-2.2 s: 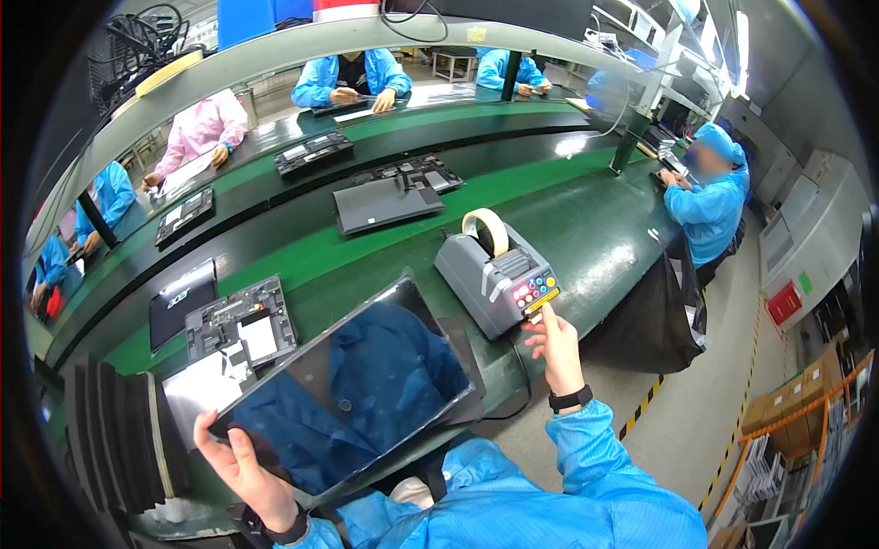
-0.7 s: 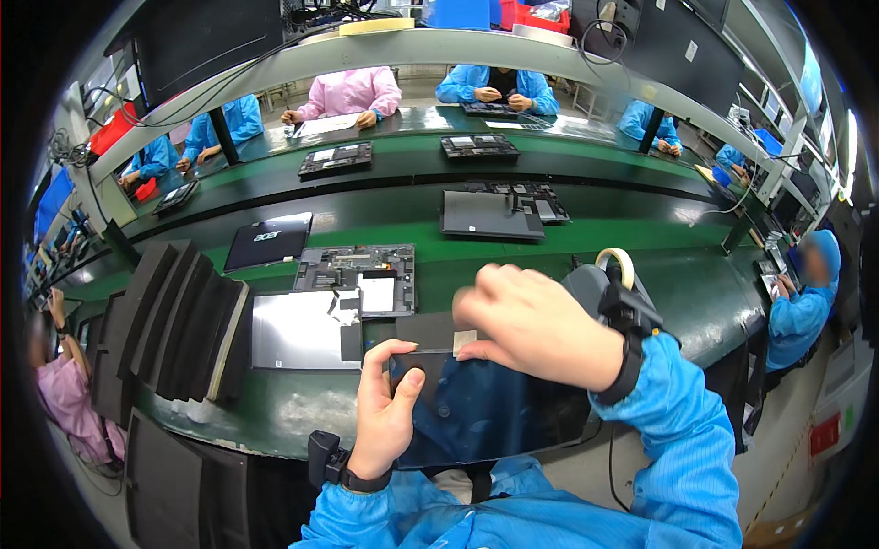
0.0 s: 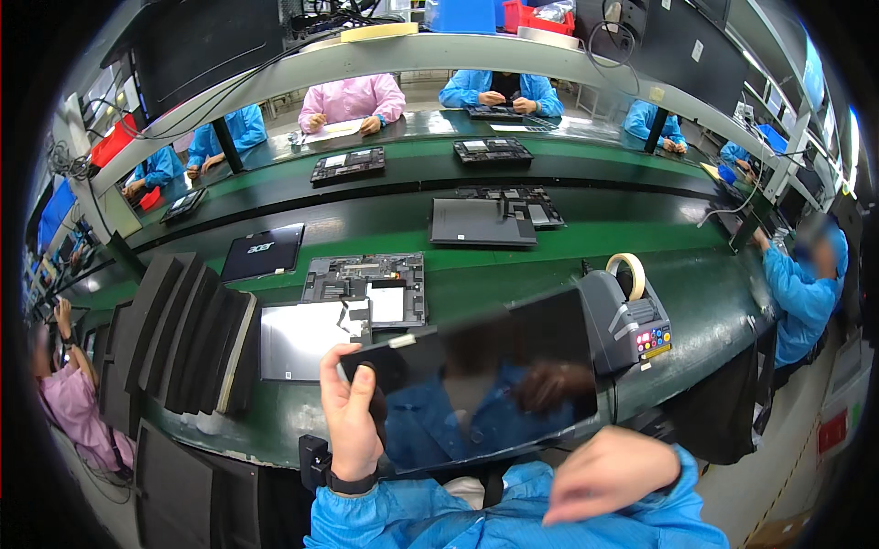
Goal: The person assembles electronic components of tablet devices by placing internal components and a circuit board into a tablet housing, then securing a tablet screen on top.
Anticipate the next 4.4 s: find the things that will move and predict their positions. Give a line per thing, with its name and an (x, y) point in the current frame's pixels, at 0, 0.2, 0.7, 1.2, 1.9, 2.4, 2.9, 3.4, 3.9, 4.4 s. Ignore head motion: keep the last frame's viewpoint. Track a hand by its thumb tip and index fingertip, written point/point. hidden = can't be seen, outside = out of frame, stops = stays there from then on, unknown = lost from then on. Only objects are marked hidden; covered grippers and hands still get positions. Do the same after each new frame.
black Acer tablet: (474, 382) (465, 356) (479, 405) (473, 409) (477, 412) (474, 414) (562, 209) (462, 228) stops
stack of dark grey foam sheets: (579, 362) (579, 362) (579, 362) (579, 362) (579, 362) (579, 362) (579, 362) (579, 362) (484, 383) (493, 359)
piece of masking tape: (401, 340) (376, 327) (442, 477) (448, 476) (445, 483) (427, 479) hidden hidden hidden hidden
piece of masking tape: (646, 366) (646, 366) (646, 366) (668, 357) (556, 352) (540, 350) hidden hidden hidden hidden
left hand: (368, 370)/(353, 346) (356, 360)/(343, 339) (436, 375)/(435, 355) (446, 383)/(444, 370) (444, 389)/(439, 372) (428, 376)/(434, 363) (389, 411)/(383, 395) (376, 399)/(373, 385) (425, 400)/(426, 384) (433, 418)/(411, 365)
right hand: (550, 515)/(559, 494) (484, 466)/(481, 443) (556, 401)/(549, 407) (667, 362)/(661, 362) (561, 362)/(574, 357) (521, 369)/(512, 384) (581, 208)/(591, 213) (502, 239)/(504, 245) (547, 364)/(584, 345) (575, 372)/(606, 323)

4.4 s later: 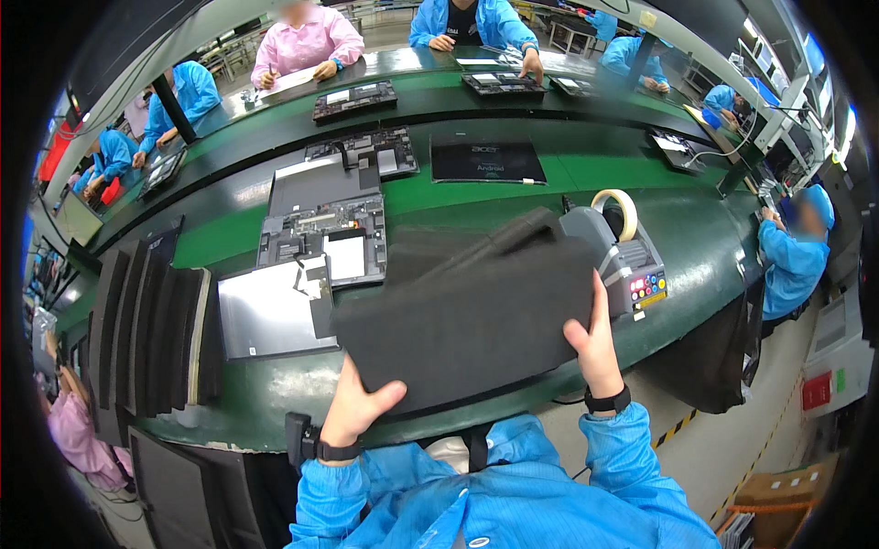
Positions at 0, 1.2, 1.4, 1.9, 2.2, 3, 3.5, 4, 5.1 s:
tall stack of black foam pads: (154, 332) (154, 332) (151, 319) (147, 241) (150, 220) (115, 227) stops
stack of dark grey foam sheets: (467, 316) (453, 305) (453, 299) (463, 293) (469, 285) (499, 303) (491, 314) (487, 310) (477, 266)
silver-backed tablet screen: (323, 183) (323, 183) (323, 183) (323, 183) (323, 183) (235, 195) (249, 177) (241, 168) (174, 153)
tablet housing with circuit board: (371, 151) (371, 151) (371, 151) (371, 151) (371, 151) (371, 151) (268, 147) (264, 146) (195, 135)
left hand: (406, 387)/(378, 326) (206, 427)/(207, 420) (197, 397)/(198, 391) (174, 301)/(176, 294) (176, 270)/(180, 259) (222, 219)/(224, 232) (231, 205)/(235, 212) (210, 201)/(216, 206) (158, 204)/(166, 206)
right hand: (562, 326)/(593, 269) (543, 313)/(539, 277) (544, 304)/(538, 273) (553, 304)/(552, 276) (556, 298)/(548, 285) (590, 289)/(579, 296) (574, 290)/(568, 289) (559, 312)/(555, 312) (580, 279)/(553, 279)

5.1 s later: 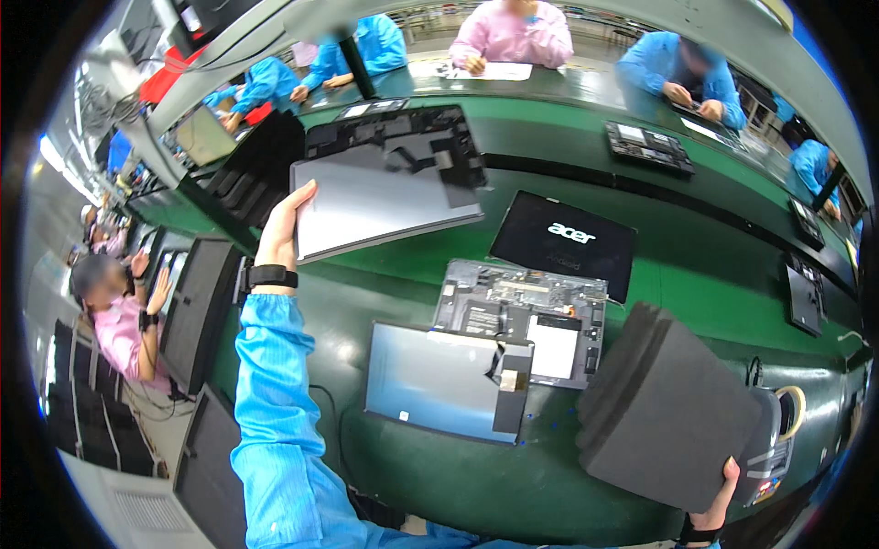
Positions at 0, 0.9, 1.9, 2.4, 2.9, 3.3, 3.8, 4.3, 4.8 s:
stack of dark grey foam sheets: (666, 412) hidden (262, 344) stops
silver-backed tablet screen: (385, 199) (208, 537) (596, 477) (595, 502) (593, 507) (581, 501) (583, 503) (585, 501) (577, 493)
tablet housing with circuit board: (405, 137) (168, 377) (638, 419) (638, 445) stops
left hand: (313, 182)/(324, 186) (180, 489)/(186, 475) (556, 466)/(548, 446) (549, 502)/(535, 487) (536, 499)/(523, 482) (577, 463)/(564, 464) (583, 469)/(561, 471) (593, 473)/(592, 468) (533, 394)/(528, 392)
right hand: (734, 459)/(712, 442) (308, 360)/(337, 334) (672, 488)/(683, 470) (667, 510)/(694, 493) (661, 511)/(651, 508) (650, 511)/(641, 509) stops

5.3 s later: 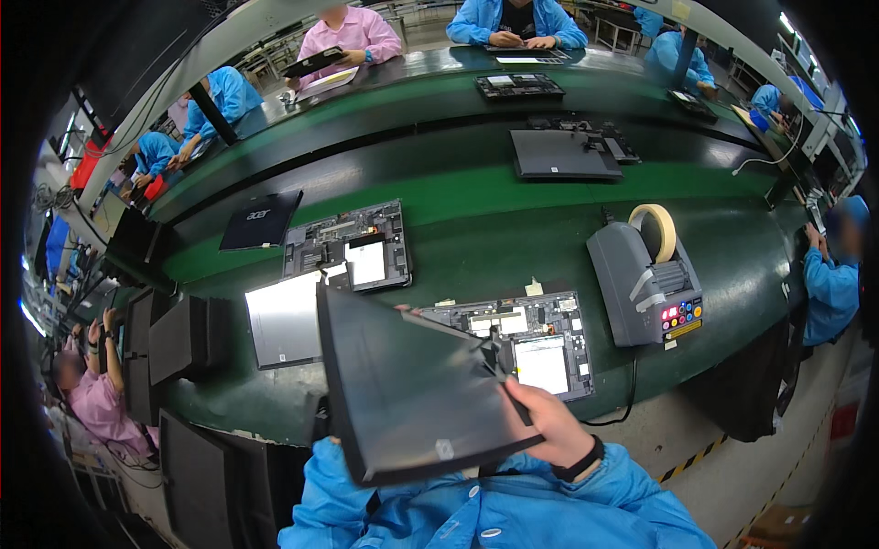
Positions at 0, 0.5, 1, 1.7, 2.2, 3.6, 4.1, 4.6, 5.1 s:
silver-backed tablet screen: (419, 387) (518, 357) (512, 354) (510, 351) (500, 369) (493, 413) (479, 401) (492, 334) (501, 322)
tablet housing with circuit board: (519, 343) (516, 352) (512, 360) (509, 356) (498, 369) (492, 414) (478, 402) (492, 334) (501, 322)
piece of masking tape: (670, 344) (670, 344) (670, 344) (670, 344) (670, 344) (487, 379) (471, 357) (395, 317) (404, 321)
left hand: (366, 332)/(403, 319) (513, 322)/(490, 308) (432, 341)/(422, 350) (433, 341)/(418, 353) (425, 355)/(404, 336) (446, 385)/(425, 368) (441, 373)/(419, 357) (371, 335)/(361, 331) (388, 345)/(383, 342)
right hand: (515, 381)/(490, 395) (608, 338)/(591, 329) (581, 334)/(576, 335) (584, 335)/(598, 338) (588, 342)/(593, 341) (500, 368)/(506, 351) (481, 375)/(485, 356) (513, 392)/(510, 374) (537, 357)/(522, 377)

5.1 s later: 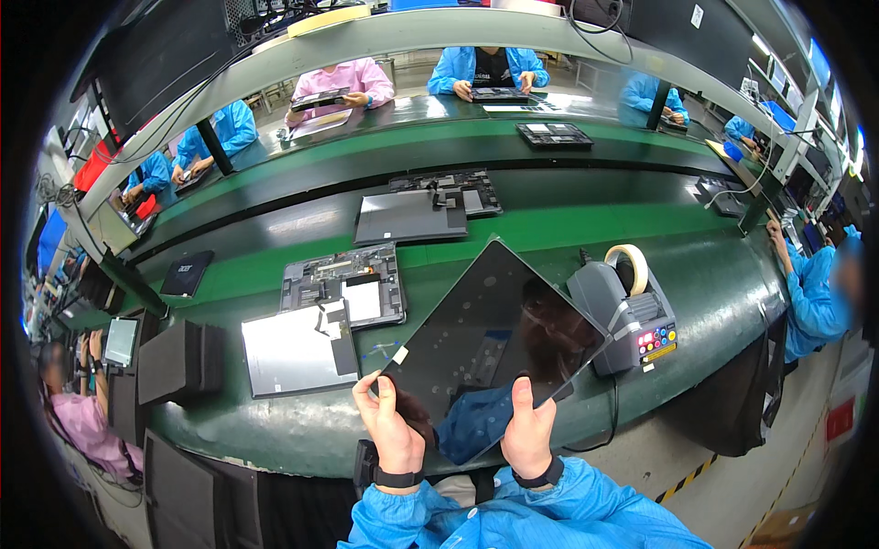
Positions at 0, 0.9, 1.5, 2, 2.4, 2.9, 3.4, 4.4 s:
silver-backed tablet screen: (488, 354) (492, 407) (490, 409) (482, 412) (455, 407) (504, 206) (421, 226) (421, 226)
tablet housing with circuit board: (488, 354) (485, 408) (480, 410) (475, 412) (462, 408) (524, 210) hidden hidden
silver-backed tablet screen: (409, 217) (409, 217) (409, 217) (409, 217) (409, 217) (409, 217) (409, 217) (244, 203)
tablet housing with circuit board: (457, 191) (457, 191) (457, 191) (457, 191) (457, 191) (457, 191) (457, 191) (351, 156)
piece of masking tape: (400, 354) (447, 469) (442, 470) (435, 474) (409, 459) hidden hidden hidden
piece of masking tape: (648, 366) (672, 365) (554, 348) (536, 344) (512, 347) hidden hidden hidden
left hand: (382, 378)/(377, 376) (432, 387)/(432, 369) (435, 395)/(434, 383) (424, 395)/(423, 380) (415, 368)/(420, 352) (318, 432)/(323, 428) (304, 448)/(309, 446) (301, 445)/(302, 441)
right hand: (522, 383)/(509, 404) (665, 371)/(657, 373) (544, 347)/(543, 354) (536, 359)/(536, 353) (499, 350)/(498, 366) (546, 233)/(563, 219) (440, 199)/(449, 209) (420, 150)/(411, 162)

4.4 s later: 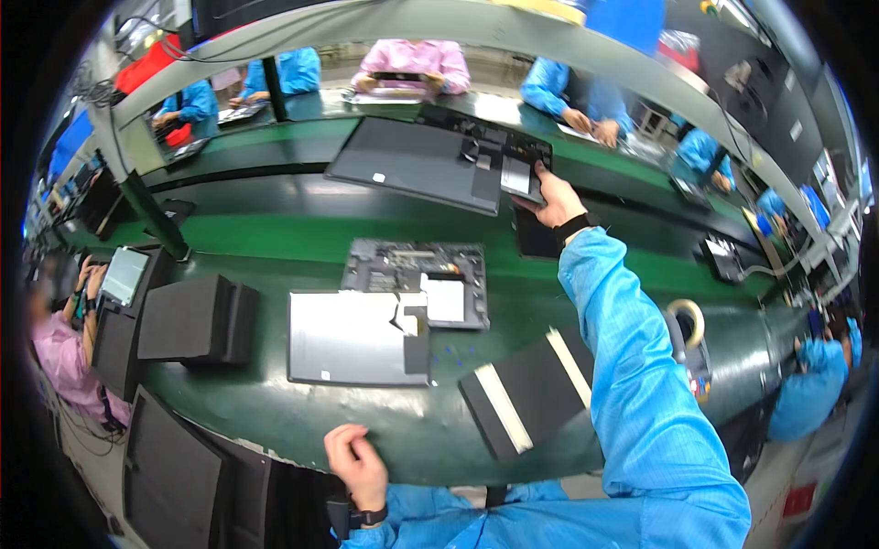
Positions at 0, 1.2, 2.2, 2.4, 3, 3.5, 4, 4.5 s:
silver-backed tablet screen: (416, 163) (505, 447) (497, 443) (495, 445) (500, 437) (500, 437) (459, 432) (570, 388)
tablet housing with circuit board: (501, 148) (579, 382) (579, 382) (579, 382) (579, 382) (579, 382) (579, 382) hidden
left hand: (357, 438)/(362, 435) (441, 465)/(451, 453) (491, 400)/(480, 409) (492, 404)/(473, 417) (509, 382)/(501, 378) (456, 348)/(454, 337) (396, 327)/(433, 306) (611, 349)/(584, 355)
right hand: (542, 160)/(526, 167) (614, 431)/(610, 436) (586, 433)/(575, 424) (584, 434)/(573, 425) (584, 430)/(573, 421) (584, 429)/(574, 419) (578, 428)/(556, 431) (702, 388)/(664, 384)

